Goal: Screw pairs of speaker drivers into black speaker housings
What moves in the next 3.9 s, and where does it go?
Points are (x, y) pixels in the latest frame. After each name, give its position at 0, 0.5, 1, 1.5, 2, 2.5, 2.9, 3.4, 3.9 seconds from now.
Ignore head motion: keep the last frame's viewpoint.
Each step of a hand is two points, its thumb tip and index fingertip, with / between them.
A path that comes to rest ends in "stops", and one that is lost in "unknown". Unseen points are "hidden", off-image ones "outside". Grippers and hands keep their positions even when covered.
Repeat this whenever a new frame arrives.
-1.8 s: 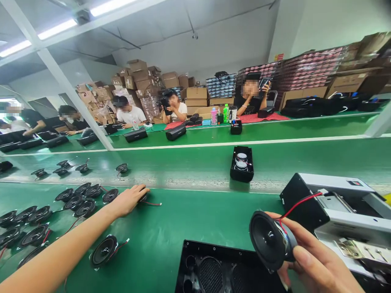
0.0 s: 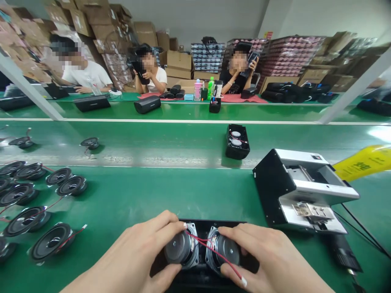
left hand: (170, 258)/(188, 237) (177, 258)/(193, 239) (179, 266)/(191, 240) (185, 258)/(193, 238) (186, 258)/(193, 237) (187, 258)/(193, 237) (190, 251)/(193, 237) (193, 252)/(192, 237) (194, 256)/(193, 237)
right hand: (227, 262)/(219, 236) (221, 266)/(216, 240) (221, 261)/(214, 238) (221, 259)/(215, 239) (222, 260)/(215, 240) (223, 259)/(215, 238) (225, 259)/(215, 237) (223, 261)/(214, 238) (219, 264)/(214, 235)

